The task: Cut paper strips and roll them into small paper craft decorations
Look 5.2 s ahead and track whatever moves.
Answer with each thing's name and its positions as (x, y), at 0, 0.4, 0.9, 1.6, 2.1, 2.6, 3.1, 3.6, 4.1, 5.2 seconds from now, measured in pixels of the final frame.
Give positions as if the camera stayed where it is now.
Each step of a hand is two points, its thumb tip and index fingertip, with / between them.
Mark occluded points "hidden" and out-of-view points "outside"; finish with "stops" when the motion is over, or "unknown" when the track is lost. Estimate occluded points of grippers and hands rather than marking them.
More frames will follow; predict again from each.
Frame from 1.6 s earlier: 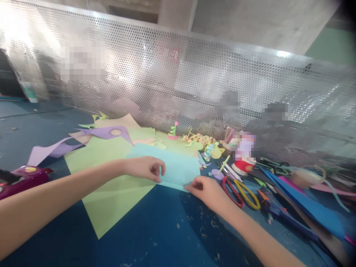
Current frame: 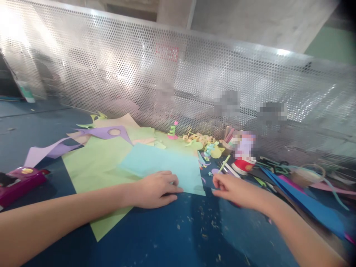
light blue paper sheet: (166, 166) (165, 164) (164, 166) (163, 167) (162, 166) (159, 165) (159, 165) (157, 165) (157, 164) (156, 162)
left hand: (176, 198)/(185, 194) (171, 190)/(176, 190) (149, 183)/(155, 181) (143, 180)/(149, 180) (142, 179)/(148, 178) (127, 175)/(132, 173) (120, 174)/(126, 173) (117, 173)/(122, 172) (115, 173)/(121, 172) (110, 175)/(117, 167)
right hand: (212, 188)/(216, 188) (184, 188)/(181, 190) (183, 191)/(168, 188) (184, 192)/(164, 189) (168, 190)/(152, 187) (159, 188)/(147, 185) (155, 187)/(142, 182) (145, 184)/(133, 182) (142, 182)/(128, 179) (131, 180)/(119, 176)

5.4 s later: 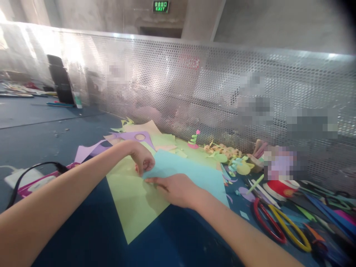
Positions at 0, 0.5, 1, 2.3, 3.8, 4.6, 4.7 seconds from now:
light blue paper sheet: (184, 171) (184, 173) (183, 177) (184, 174) (203, 147) (190, 185) (189, 186)
left hand: (140, 179)/(146, 172) (141, 178)/(146, 171) (142, 178)/(146, 171) (159, 180)/(148, 171) (171, 119)/(179, 127) (192, 160)/(191, 156) (192, 158)/(191, 157)
right hand: (159, 186)/(148, 181) (166, 189)/(153, 183) (213, 213)/(194, 203) (177, 204)/(166, 191) (250, 154)/(238, 144) (225, 159)/(219, 164) (224, 160)/(218, 164)

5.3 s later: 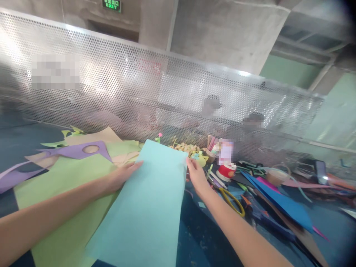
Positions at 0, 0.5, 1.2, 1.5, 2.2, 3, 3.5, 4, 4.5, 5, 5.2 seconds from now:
light blue paper sheet: (151, 197) (154, 182) (149, 174) (148, 171) (150, 172) (150, 172) (146, 155) (128, 133) (134, 139) stops
scissors with red and yellow handles: (227, 197) (227, 197) (227, 197) (227, 197) (221, 194) (234, 192) (255, 143) (192, 176) stops
left hand: (146, 162)/(150, 166) (140, 159)/(145, 162) (133, 155)/(136, 158) (131, 154)/(134, 155) (139, 160)/(139, 159) (138, 160)/(139, 159) (131, 145)/(131, 146) (109, 131)/(110, 130) (116, 135)/(117, 135) stops
right hand: (187, 159)/(185, 162) (179, 162)/(176, 167) (176, 165)/(176, 170) (177, 165)/(177, 171) (212, 185)/(223, 190) (230, 189)/(242, 196) (283, 138)/(233, 157) (189, 169)/(187, 189) (184, 175)/(186, 191) stops

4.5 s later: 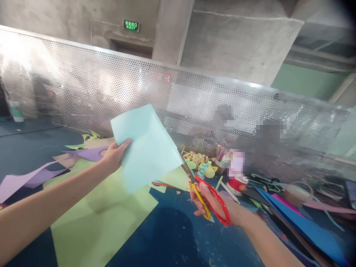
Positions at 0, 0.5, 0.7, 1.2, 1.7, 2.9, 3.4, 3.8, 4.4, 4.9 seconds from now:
light blue paper sheet: (147, 146) (148, 147) (148, 147) (148, 147) (148, 147) (148, 147) (152, 149) stops
left hand: (131, 142)/(132, 141) (133, 142)/(133, 141) (133, 142)/(133, 141) (133, 142)/(133, 141) (133, 142)/(133, 140) (133, 141)/(133, 141) (137, 142)/(138, 142) stops
right hand: (195, 184)/(196, 202) (196, 183)/(197, 202) (197, 183)/(197, 201) (197, 184)/(197, 202) (196, 182)/(199, 203) (193, 183)/(200, 201) (195, 183)/(197, 200) (197, 182)/(195, 199) (198, 178)/(195, 198) (197, 179)/(200, 198)

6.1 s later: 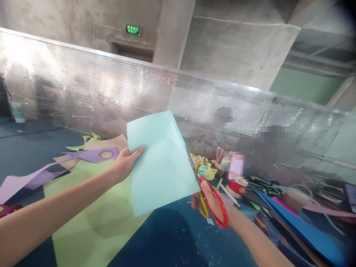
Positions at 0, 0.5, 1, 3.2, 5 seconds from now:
light blue paper sheet: (161, 161) (161, 161) (161, 162) (169, 175) (173, 180)
scissors with red and yellow handles: (206, 190) (204, 190) (204, 189) (211, 185) (211, 185)
left hand: (145, 149)/(147, 149) (145, 148)/(146, 148) (146, 148)/(146, 149) (155, 158)/(157, 160) (159, 165)/(162, 166)
right hand: (198, 181)/(198, 203) (198, 182)/(200, 201) (196, 182)/(199, 201) (206, 177)/(192, 181) (206, 175)/(193, 181)

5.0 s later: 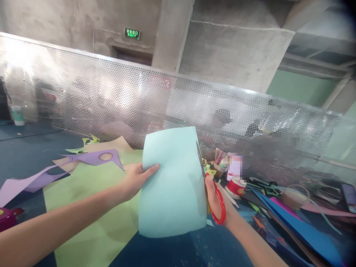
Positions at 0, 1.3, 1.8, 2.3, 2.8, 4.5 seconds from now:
light blue paper sheet: (173, 181) (176, 186) (176, 186) (174, 191) (179, 199) (115, 195)
scissors with red and yellow handles: (210, 185) (215, 184) (215, 184) (213, 185) (220, 184) (253, 203)
left hand: (159, 166)/(161, 168) (163, 173)/(165, 172) (163, 173)/(166, 171) (158, 163)/(161, 161) (163, 172)/(165, 171) (151, 164)/(151, 161)
right hand: (205, 176)/(192, 182) (212, 174)/(198, 177) (211, 173)/(200, 183) (209, 175)/(197, 182) (214, 172)/(199, 174) (235, 196)/(247, 204)

